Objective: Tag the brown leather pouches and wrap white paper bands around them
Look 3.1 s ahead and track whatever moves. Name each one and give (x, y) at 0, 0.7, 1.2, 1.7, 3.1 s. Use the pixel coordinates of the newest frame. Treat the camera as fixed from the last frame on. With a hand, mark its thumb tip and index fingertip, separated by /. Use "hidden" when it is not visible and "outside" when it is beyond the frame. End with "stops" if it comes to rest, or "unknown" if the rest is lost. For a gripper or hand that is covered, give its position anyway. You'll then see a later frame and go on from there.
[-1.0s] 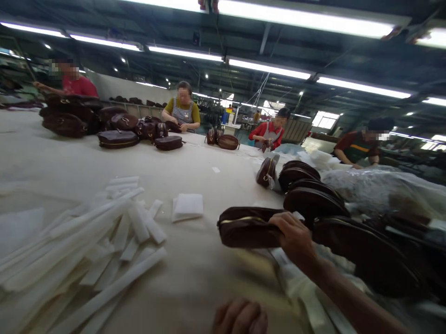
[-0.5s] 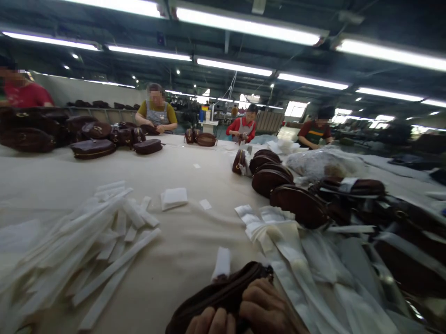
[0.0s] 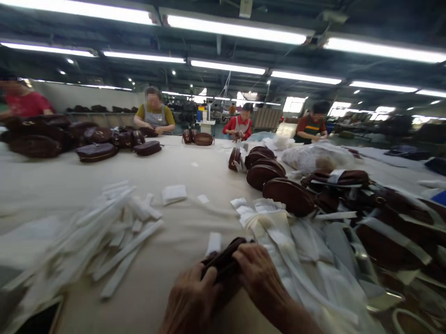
brown oval leather pouch: (224, 269) (212, 291) (197, 290) (199, 293) (214, 288)
narrow white paper strip: (129, 249) (129, 249) (129, 249) (135, 241) (208, 274)
left hand: (210, 281)/(213, 276) (204, 286)/(206, 271) (200, 295)/(190, 274) (138, 240)/(133, 243) (216, 284)/(216, 278)
right hand: (239, 265)/(234, 260) (231, 294)/(223, 267) unknown

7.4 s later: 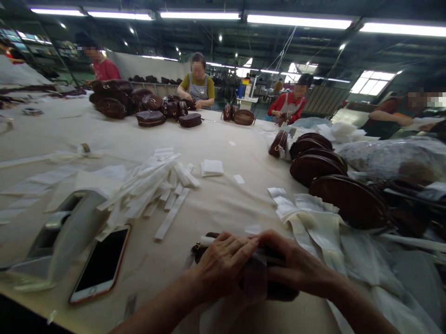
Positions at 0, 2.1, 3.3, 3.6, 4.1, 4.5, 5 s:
narrow white paper strip: (226, 244) hidden (241, 230) (239, 230) (243, 227) stops
wide translucent white paper band: (256, 274) (254, 246) (247, 251) (250, 253) (249, 264) (248, 266) (249, 269)
left hand: (251, 264)/(261, 242) (253, 228)/(246, 231) (228, 255)/(239, 251) (240, 281)/(248, 278) (243, 281)/(249, 283) (241, 282)/(250, 279) (239, 282)/(245, 280)
right hand: (264, 274)/(252, 247) (279, 291)/(272, 275) (257, 247)/(246, 243) (258, 248)/(246, 244) (258, 260)/(245, 259) (257, 270)/(244, 267) (260, 283)/(242, 274)

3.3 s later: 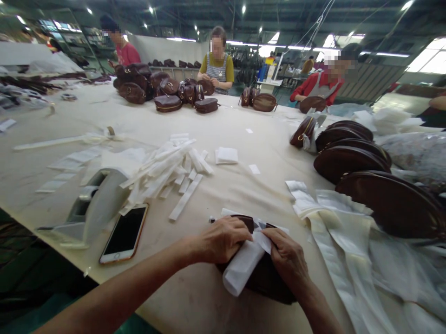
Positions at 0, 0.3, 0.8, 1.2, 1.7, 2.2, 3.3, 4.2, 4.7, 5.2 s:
brown oval leather pouch: (254, 258) (253, 257) (256, 258) (257, 259) (258, 259) (258, 260) (262, 233) (264, 230) (274, 227) (270, 235)
wide translucent white paper band: (259, 242) (263, 245) (261, 256) (260, 258) (260, 261) (260, 261) (263, 236) (265, 231) (277, 227) (279, 231)
left hand: (239, 243)/(251, 241) (250, 271)/(258, 269) (254, 272)/(259, 275) (251, 273)/(261, 271) (249, 272)/(256, 271) (248, 288)/(264, 279) (254, 261)/(261, 256) (254, 256)/(260, 250) (268, 234)/(283, 227) (267, 244)/(279, 231)
right hand: (270, 240)/(258, 235) (271, 241)/(259, 235) (272, 254)/(257, 250) (269, 264)/(255, 258) (272, 277)/(254, 265) (281, 305)/(256, 269) (270, 260)/(259, 245) (271, 258)/(261, 241) (284, 253)/(279, 222) (287, 251)/(279, 235)

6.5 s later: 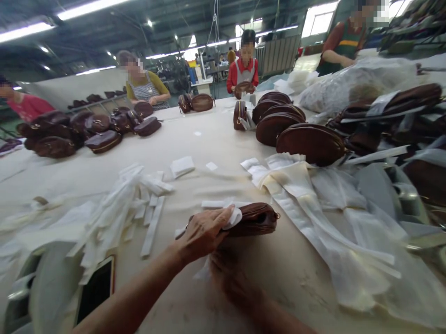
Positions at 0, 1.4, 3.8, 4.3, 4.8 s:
brown oval leather pouch: (236, 221) (232, 246) (212, 232) (224, 235) (235, 238)
wide translucent white paper band: (232, 216) (229, 245) (227, 215) (231, 225) (235, 235)
left hand: (226, 226)/(236, 207) (230, 283)/(237, 266) unknown
right hand: (218, 274)/(207, 266) (228, 207)/(229, 212) (221, 218)/(226, 224) unknown

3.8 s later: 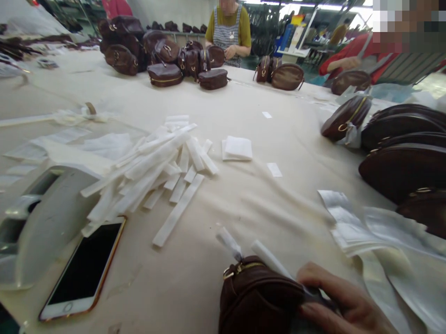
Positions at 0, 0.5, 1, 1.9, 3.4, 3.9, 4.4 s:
brown oval leather pouch: (268, 304) (284, 322) outside outside outside outside outside
wide translucent white paper band: (312, 302) (307, 317) (302, 332) outside outside outside outside

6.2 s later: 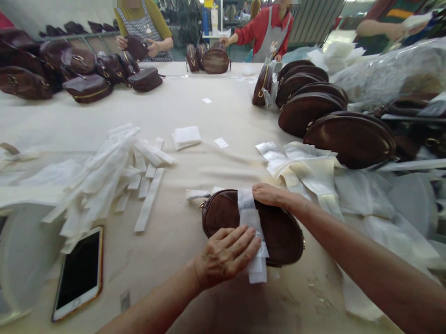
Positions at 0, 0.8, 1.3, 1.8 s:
brown oval leather pouch: (252, 227) (255, 225) (259, 220) (261, 221)
wide translucent white paper band: (250, 225) (254, 226) (258, 225) (260, 224)
left hand: (249, 252)/(259, 242) (252, 245)/(261, 234) (255, 244)/(265, 233) (256, 245)/(269, 239)
right hand: (239, 202)/(237, 200) (279, 286)/(261, 277) (266, 319)/(249, 316) (253, 303)/(248, 309)

